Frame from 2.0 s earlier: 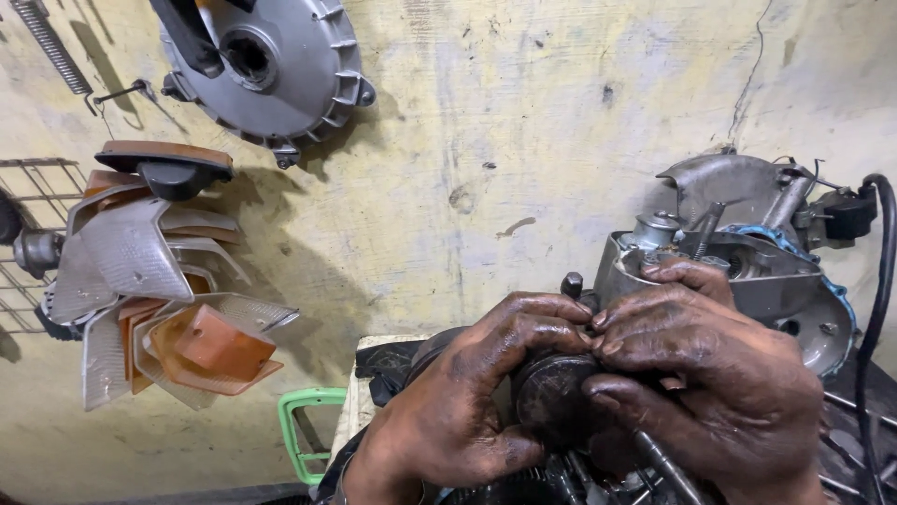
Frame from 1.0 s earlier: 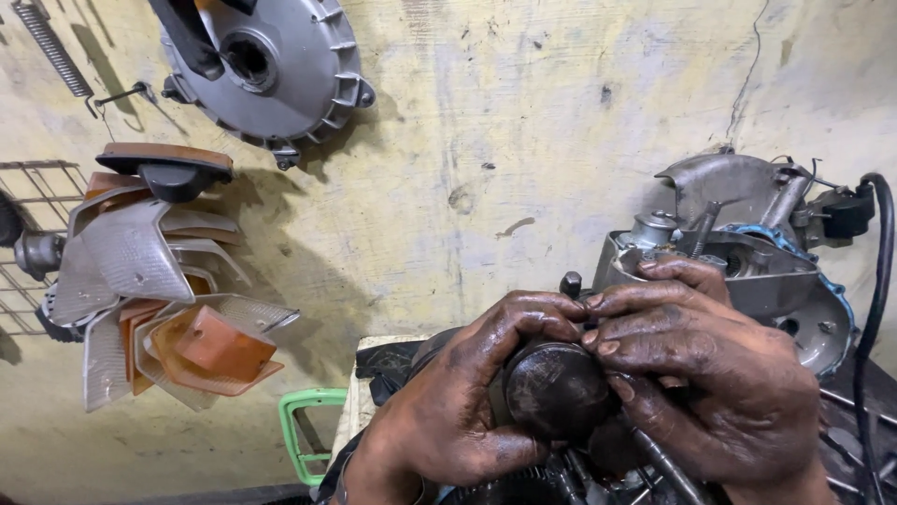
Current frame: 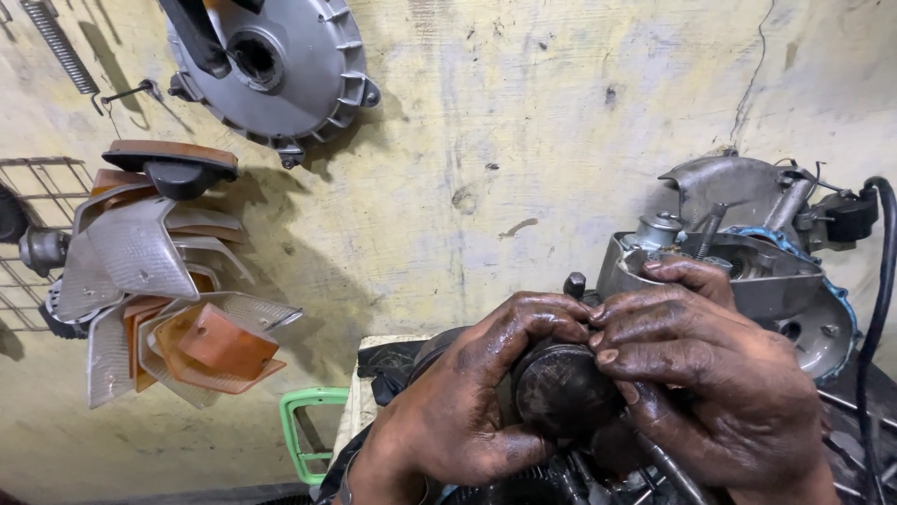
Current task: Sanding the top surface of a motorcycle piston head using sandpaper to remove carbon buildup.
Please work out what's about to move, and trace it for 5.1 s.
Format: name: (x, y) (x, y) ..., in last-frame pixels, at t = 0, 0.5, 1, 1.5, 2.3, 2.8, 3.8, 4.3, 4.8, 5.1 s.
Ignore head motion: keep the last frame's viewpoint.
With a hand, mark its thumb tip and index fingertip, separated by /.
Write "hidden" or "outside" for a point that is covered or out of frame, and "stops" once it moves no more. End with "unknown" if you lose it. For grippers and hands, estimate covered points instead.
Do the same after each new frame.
left hand: (554, 431)/(585, 338) (576, 441)/(585, 327) (577, 439)/(585, 326) (576, 441)/(586, 331) (573, 436)/(583, 329) (575, 436)/(579, 329) (570, 434)/(569, 325) stops
right hand: (625, 383)/(604, 373) (619, 388)/(600, 381) (618, 391)/(597, 373) (621, 394)/(613, 385) (615, 398)/(620, 392) (611, 406)/(619, 397) (596, 416)/(616, 403) (580, 437)/(573, 357) (589, 429)/(612, 407) (586, 430)/(616, 403)

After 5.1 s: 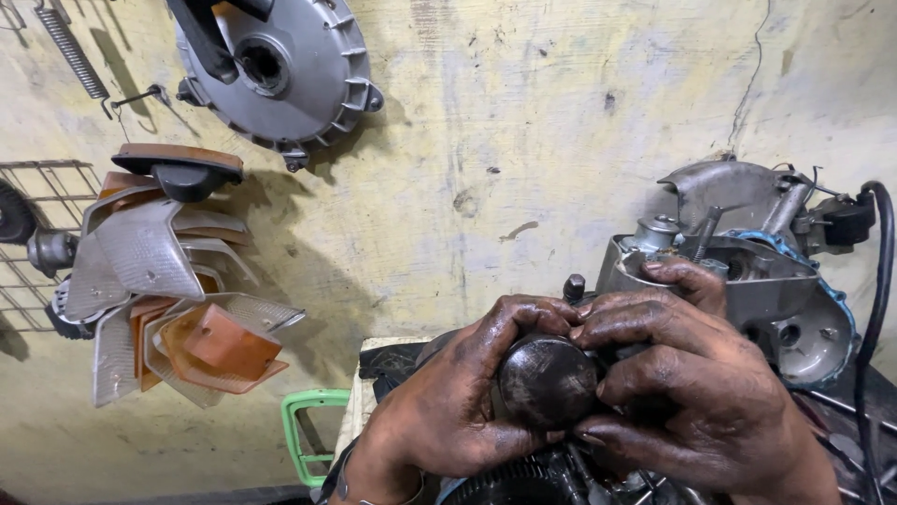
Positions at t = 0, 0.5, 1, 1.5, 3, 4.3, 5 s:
metal piston with dark domed crown: (547, 382) (548, 381) (546, 380) (545, 369) (547, 371) (537, 370) (539, 362)
left hand: (568, 432)/(566, 328) (562, 427)/(566, 329) (565, 427)/(568, 325) (573, 434)/(565, 315) (572, 416)/(539, 323) (515, 308)/(567, 306) (504, 310)/(555, 285)
right hand: (584, 429)/(613, 403) (584, 431)/(595, 390) (584, 428)/(599, 390) (597, 412)/(587, 364) (601, 403)/(602, 394) (590, 432)/(589, 331) (591, 419)/(576, 315)

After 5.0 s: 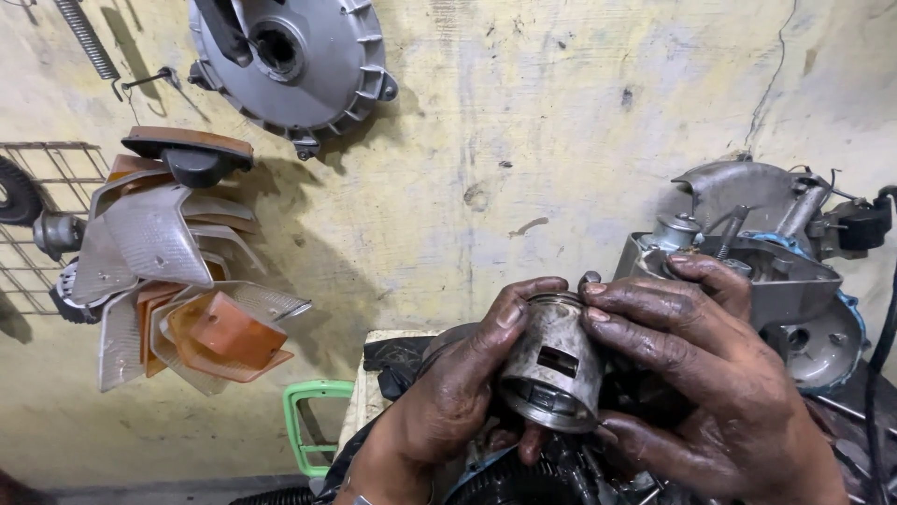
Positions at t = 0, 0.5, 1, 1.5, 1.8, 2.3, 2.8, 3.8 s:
metal piston with dark domed crown: (554, 363) (558, 372) (555, 367) (559, 368) (560, 377) (568, 394) stops
left hand: (519, 309)/(570, 286) (530, 316)/(582, 303) (518, 299)/(581, 299) (527, 315)/(577, 290) (529, 317)/(581, 303) (540, 307)/(581, 382) (543, 312)/(586, 368) (542, 316)/(594, 353)
right hand: (606, 423)/(595, 317) (604, 432)/(599, 322) (604, 430)/(596, 321) (606, 424)/(597, 320) (600, 437)/(602, 328) (588, 466)/(630, 373) (584, 482)/(634, 380) (580, 475)/(630, 381)

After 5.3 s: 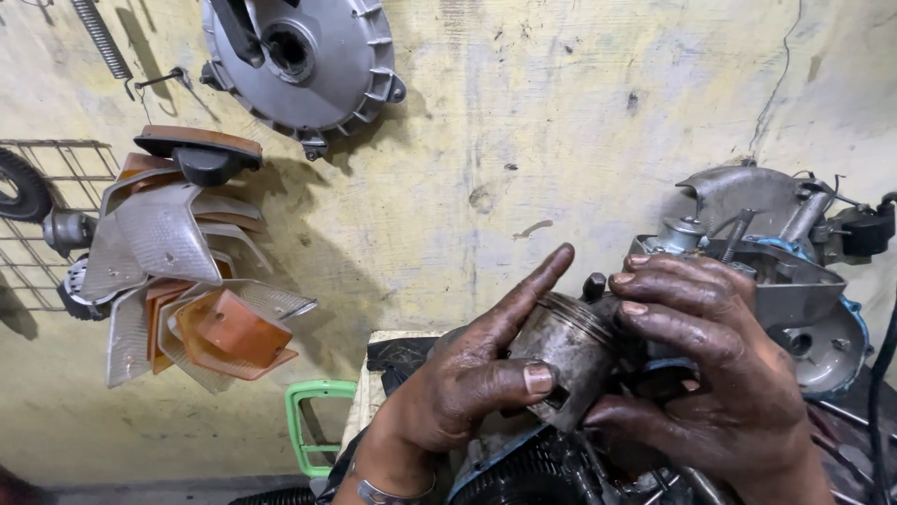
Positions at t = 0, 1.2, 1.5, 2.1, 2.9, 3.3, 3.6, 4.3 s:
metal piston with dark domed crown: (563, 358) (559, 358) (559, 376) (561, 386) (574, 397) (581, 398) (583, 399) (585, 384)
left hand: (544, 379)/(568, 253) (572, 420)/(576, 316) (565, 455)/(571, 328) (564, 461)/(580, 331) (587, 454)/(602, 345) (594, 455)/(604, 350) (589, 452)/(601, 351) (589, 433)/(597, 323)
right hand: (590, 415)/(631, 312) (583, 424)/(608, 324) (590, 439)/(605, 330) (587, 433)/(602, 340) (614, 385)/(616, 359) (627, 375)/(617, 364) (632, 372)/(611, 360) (592, 448)/(568, 363)

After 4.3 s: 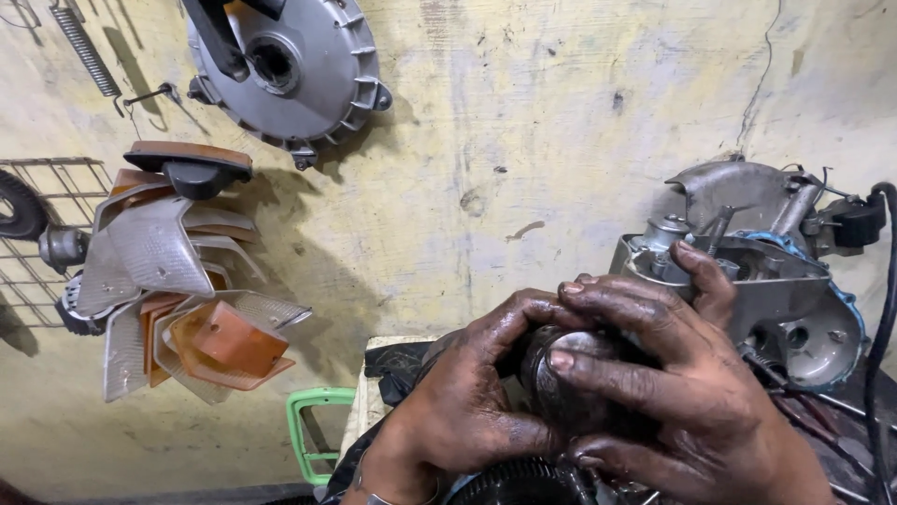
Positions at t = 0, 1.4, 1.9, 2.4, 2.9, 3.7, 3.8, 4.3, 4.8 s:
left hand: (574, 430)/(581, 321) (581, 419)/(584, 336) (574, 431)/(576, 327) (570, 418)/(587, 331) (568, 416)/(586, 330) (595, 455)/(563, 344) (591, 456)/(564, 344) (593, 450)/(560, 339) (588, 444)/(562, 342)
right hand: (580, 445)/(554, 362) (613, 428)/(572, 417) (653, 415)/(641, 354) (742, 439)/(731, 282) (763, 287)/(628, 240) (640, 377)/(620, 352) (638, 378)/(618, 351) (627, 378)/(609, 351) (629, 389)/(605, 357)

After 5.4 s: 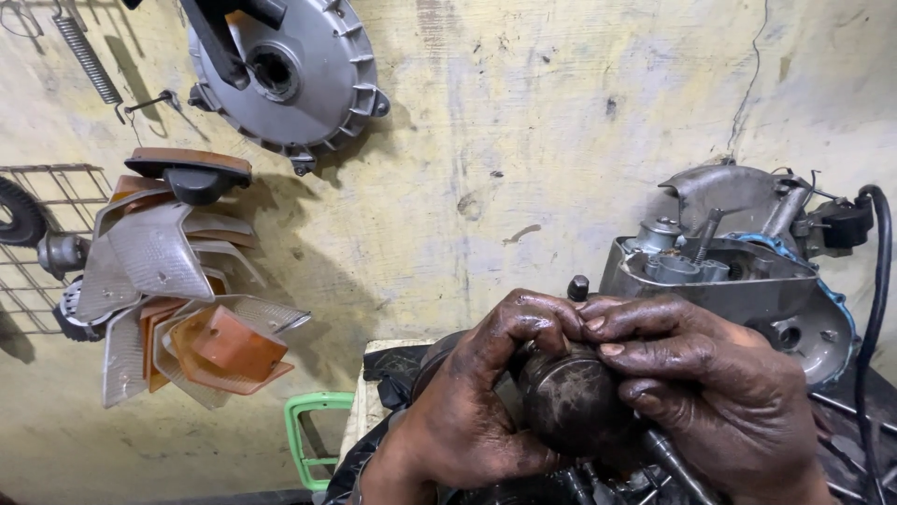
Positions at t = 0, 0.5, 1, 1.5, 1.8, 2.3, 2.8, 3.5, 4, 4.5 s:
metal piston with dark domed crown: (570, 398) (573, 401) (568, 403) (569, 404) (565, 402) (560, 399) (559, 398) (559, 400) (555, 373) (550, 352)
left hand: (585, 441)/(559, 350) (588, 442)/(559, 353) (586, 472)/(556, 354) (588, 470)/(562, 349) (580, 477)/(561, 345) (571, 470)/(560, 341) (572, 468)/(563, 339) (574, 467)/(564, 341) (574, 437)/(542, 313) (571, 416)/(535, 306)
right hand: (628, 396)/(604, 358) (629, 399)/(607, 363) (631, 396)/(605, 358) (631, 396)/(606, 362) (628, 399)/(608, 360) (623, 401)/(602, 357) (616, 402)/(601, 357) (616, 401)/(600, 360) (593, 441)/(600, 341) (606, 420)/(605, 416)

